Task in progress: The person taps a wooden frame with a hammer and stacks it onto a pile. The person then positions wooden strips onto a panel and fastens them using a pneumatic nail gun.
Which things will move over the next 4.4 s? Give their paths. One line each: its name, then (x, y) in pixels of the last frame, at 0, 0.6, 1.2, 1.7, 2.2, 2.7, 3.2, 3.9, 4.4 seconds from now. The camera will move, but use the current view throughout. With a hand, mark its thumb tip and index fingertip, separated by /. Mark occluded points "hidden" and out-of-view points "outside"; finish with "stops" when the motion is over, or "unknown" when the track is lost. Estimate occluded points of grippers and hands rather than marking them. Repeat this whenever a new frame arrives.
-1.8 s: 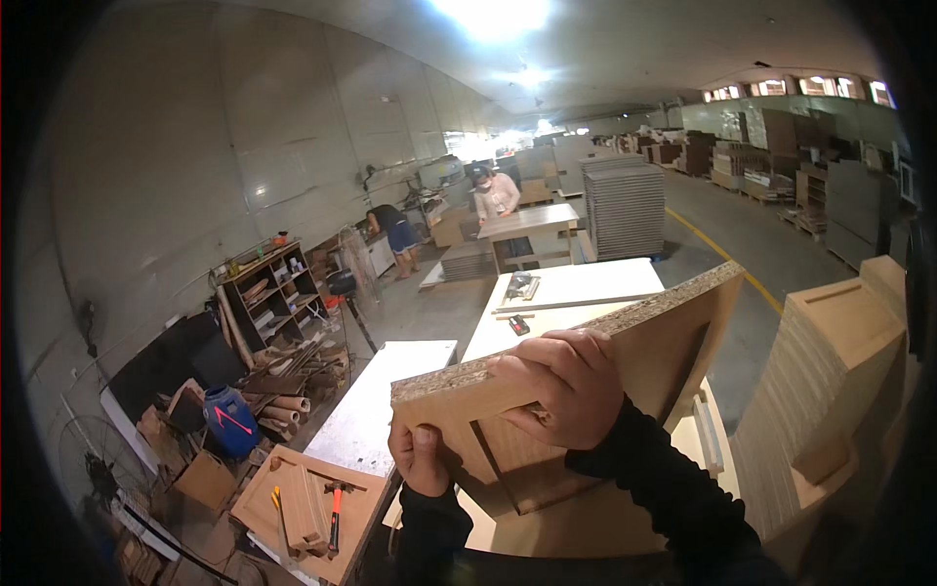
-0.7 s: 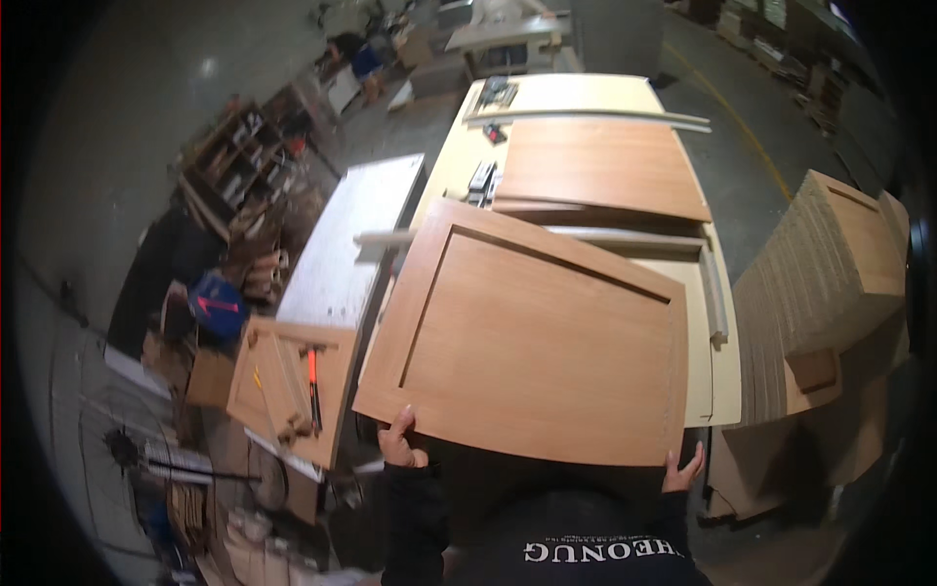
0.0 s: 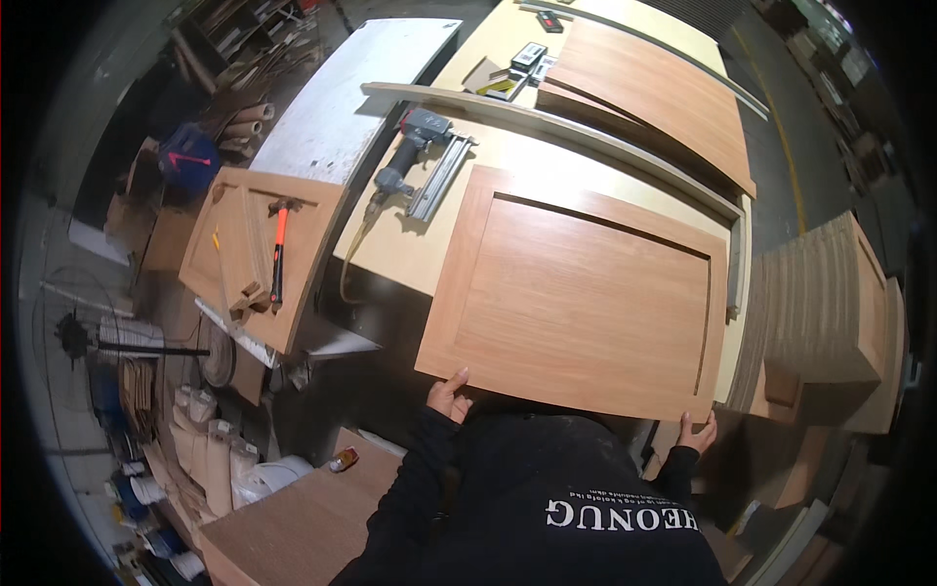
framed wooden cabinet door: (589, 300) (589, 297) (592, 292) (594, 286) (588, 304) (584, 328) (567, 330) (572, 324) (574, 323)
claw hammer with orange and black handle: (280, 246) (280, 246) (285, 239) (271, 232) (412, 182) (460, 270) (506, 283) (488, 302) (507, 304)
left hand: (464, 371)/(466, 362) (384, 222)/(379, 216) (339, 220)/(334, 209) (281, 223)/(275, 208) (417, 190)/(428, 167) (462, 275)/(470, 272) (495, 288)/(506, 289) (488, 311)/(497, 315) (495, 314)/(509, 321)
right hand: (685, 416)/(712, 413) (644, 382)/(674, 368) (449, 309)/(485, 273) (435, 304)/(465, 266) (412, 329)/(438, 285) (432, 378)/(470, 359) (429, 378)/(462, 368) (433, 375)/(456, 368) (436, 374)/(456, 367)

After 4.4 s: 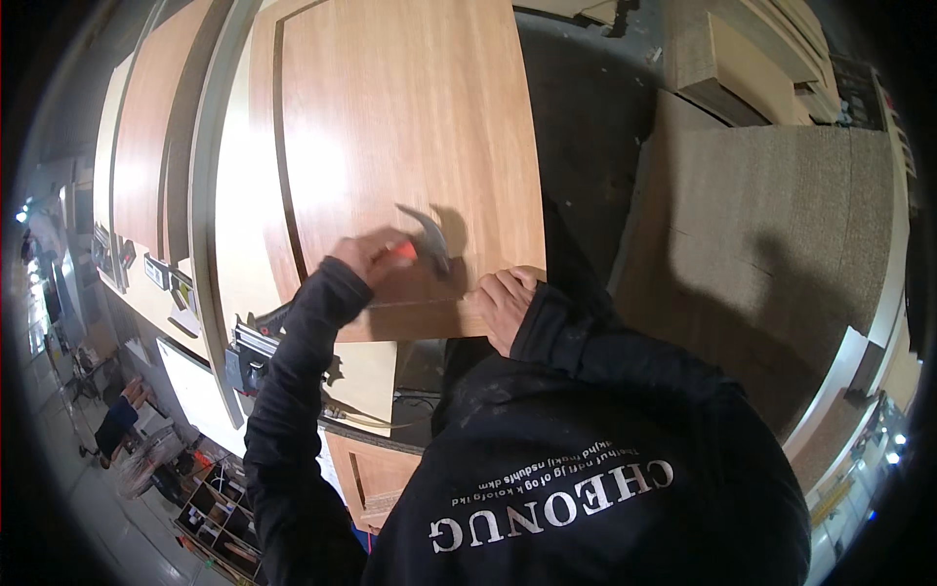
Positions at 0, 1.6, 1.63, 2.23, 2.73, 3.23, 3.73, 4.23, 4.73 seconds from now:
framed wooden cabinet door: (398, 154) (391, 149) (389, 149) (394, 155) (377, 167) (323, 183) (305, 200) (326, 153) (328, 153)
claw hammer with orange and black handle: (381, 258) (370, 258) (371, 248) (375, 251) (322, 360) (399, 459) (434, 472) (412, 495) (412, 495)
left hand: (400, 265)/(407, 244) (408, 261)/(413, 238) (405, 252)/(408, 229) (400, 254)/(402, 233) (335, 343)/(330, 333) (399, 439)/(392, 441) (428, 460)/(418, 464) (363, 311)/(335, 334) (342, 297)/(322, 336)
right hand: (492, 319)/(479, 297) (510, 304)/(499, 286) (510, 304)/(498, 286) (511, 306)/(496, 279) (501, 315)/(486, 293) (475, 313)/(418, 279) (453, 320)/(396, 303) (447, 5)/outside outside

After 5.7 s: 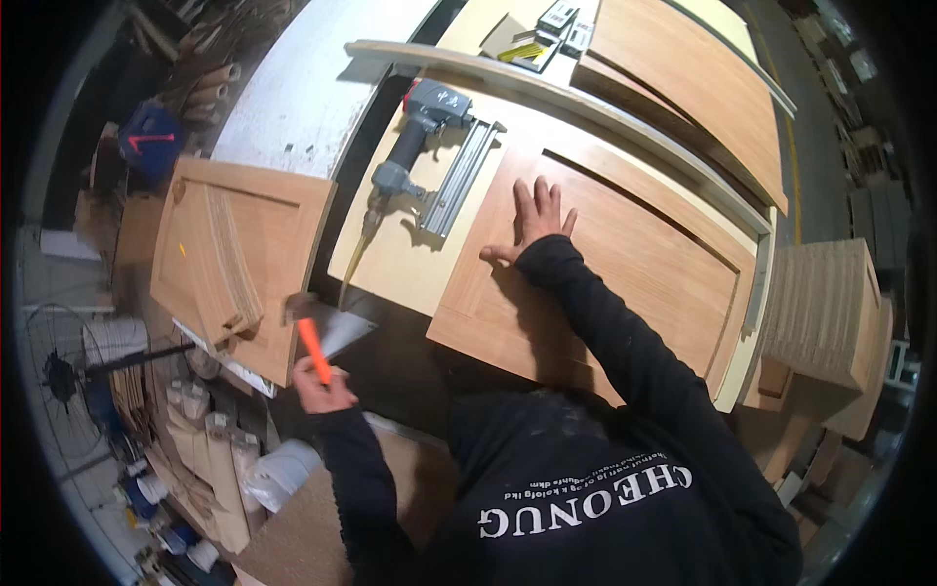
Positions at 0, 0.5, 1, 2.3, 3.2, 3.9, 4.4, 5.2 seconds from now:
claw hammer with orange and black handle: (318, 359) (446, 358) (433, 369) (254, 258) stops
gray pneumatic nail gun: (427, 149) (427, 149) (427, 149) (397, 148) (408, 303) (413, 306) (340, 262) (371, 213)
left hand: (331, 367)/(314, 353) (441, 380)/(425, 349) (431, 382)/(413, 354) (377, 153)/(372, 143) (358, 323)/(394, 299) (379, 313)/(409, 299) (327, 260)/(325, 244) (371, 200)/(349, 193)

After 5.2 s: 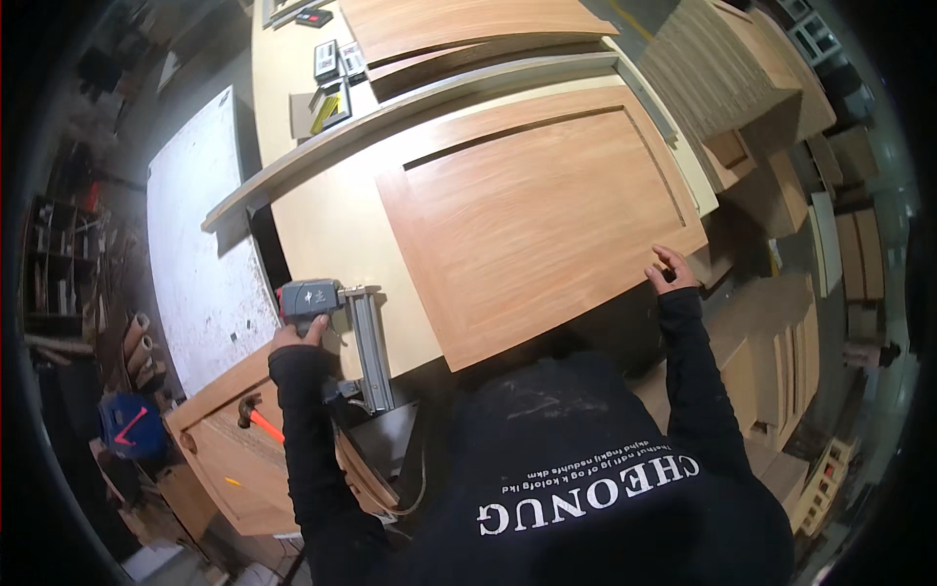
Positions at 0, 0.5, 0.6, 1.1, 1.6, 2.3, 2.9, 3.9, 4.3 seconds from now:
framed wooden cabinet door: (549, 220) (535, 216) (536, 208) (526, 212) (525, 213) (543, 214) (528, 183) (561, 159) (560, 130)
gray pneumatic nail gun: (329, 330) (353, 332) (359, 326) (370, 337) (370, 337) (370, 337) (370, 337) hidden hidden
left hand: (321, 320)/(303, 330) (337, 325)/(306, 338) (334, 322)/(295, 330) (414, 306)/(386, 294) (432, 361)/(406, 356) (435, 325)/(413, 330) (386, 256)/(348, 258) (395, 223)/(374, 231) (425, 144)/(397, 148)
right hand: (648, 271)/(654, 248) (669, 218)/(683, 199) (671, 219)/(686, 201) (660, 228)/(675, 203) (664, 223)/(672, 191) (661, 208)/(670, 188) (668, 167)/(690, 157) (699, 146)/(713, 136) (708, 132)/(702, 116)

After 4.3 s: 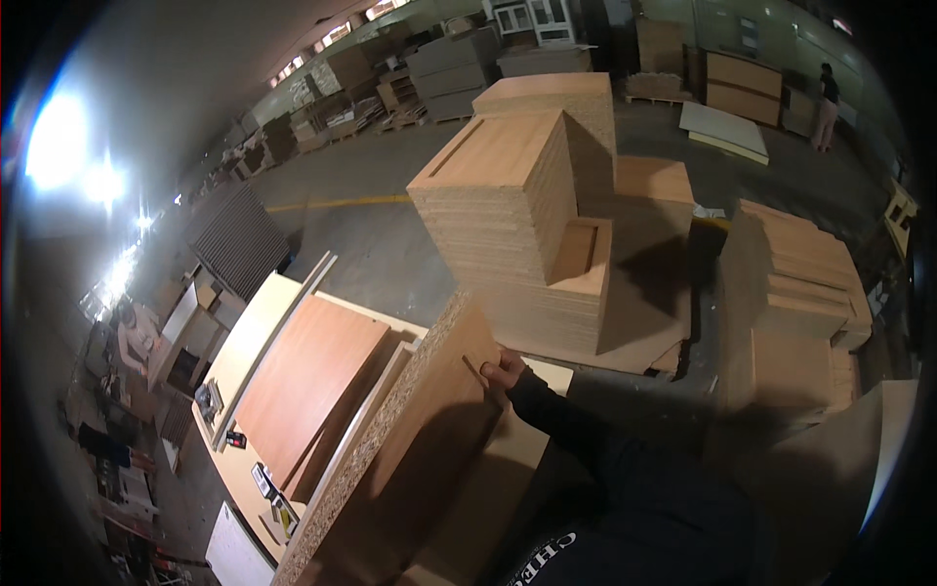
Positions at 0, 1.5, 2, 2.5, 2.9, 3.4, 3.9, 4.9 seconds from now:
framed wooden cabinet door: (410, 454) (500, 123) (482, 171) (471, 172) (487, 171) (490, 167) (494, 165) (490, 157)
left hand: (315, 561)/(310, 563) (447, 194)/(443, 198) (424, 190)/(421, 195) (399, 251)/(391, 250) (418, 249)/(411, 248) (421, 238)/(401, 240) (445, 228)/(425, 221) (483, 190)/(463, 208)
right hand: (482, 370)/(475, 350) (582, 106)/(550, 89) (543, 139)/(529, 138) (517, 150)/(539, 150) (539, 149)/(554, 148) (538, 143)/(553, 145) (545, 142)/(557, 145) (539, 154)/(536, 157)

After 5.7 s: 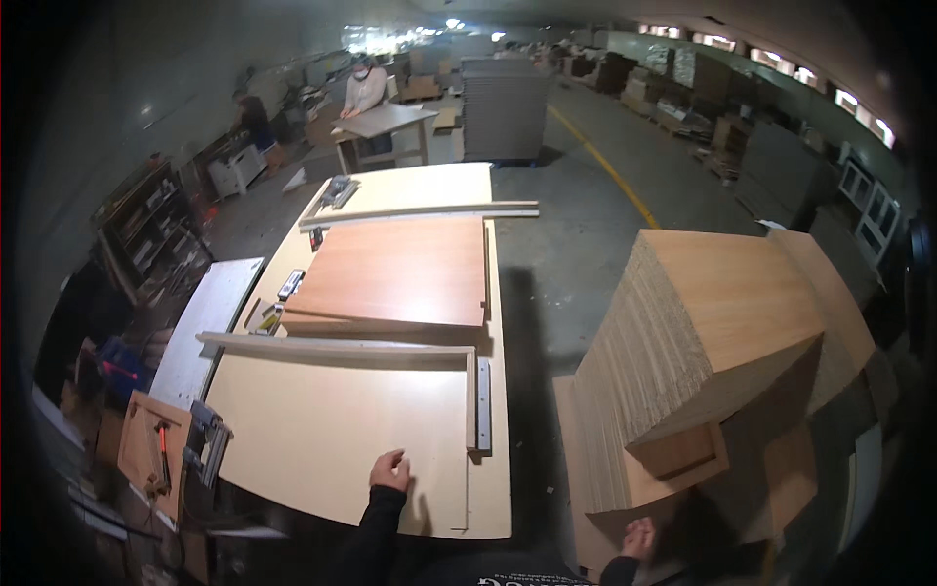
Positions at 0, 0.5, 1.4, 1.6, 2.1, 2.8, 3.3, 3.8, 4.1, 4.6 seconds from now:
narrow wooden strip: hidden hidden (379, 321) (381, 324) (357, 369) (432, 249) (441, 245) (441, 236) (449, 249) (411, 321)
flat wooden panel: (395, 268) (395, 268) (395, 268) (395, 268) (395, 268) (396, 280) (399, 277) (388, 272) (379, 307) (333, 390)
left hand: (406, 462)/(402, 453) (390, 513)/(383, 489) (313, 339)/(310, 306) (320, 337)/(324, 304) (288, 376)/(287, 352) (305, 310)/(302, 314) (303, 308)/(301, 310) (287, 290)/(285, 295) (281, 319)/(286, 321) (240, 443)/(238, 433)
right hand: (642, 522)/(646, 517) (466, 454)/(468, 444) (437, 342)/(444, 310) (449, 343)/(451, 312) (424, 380)/(420, 355) (468, 292)/(490, 275) (471, 286)/(496, 271) (477, 271)/(495, 262) (485, 292)/(507, 284) (468, 398)/(501, 378)

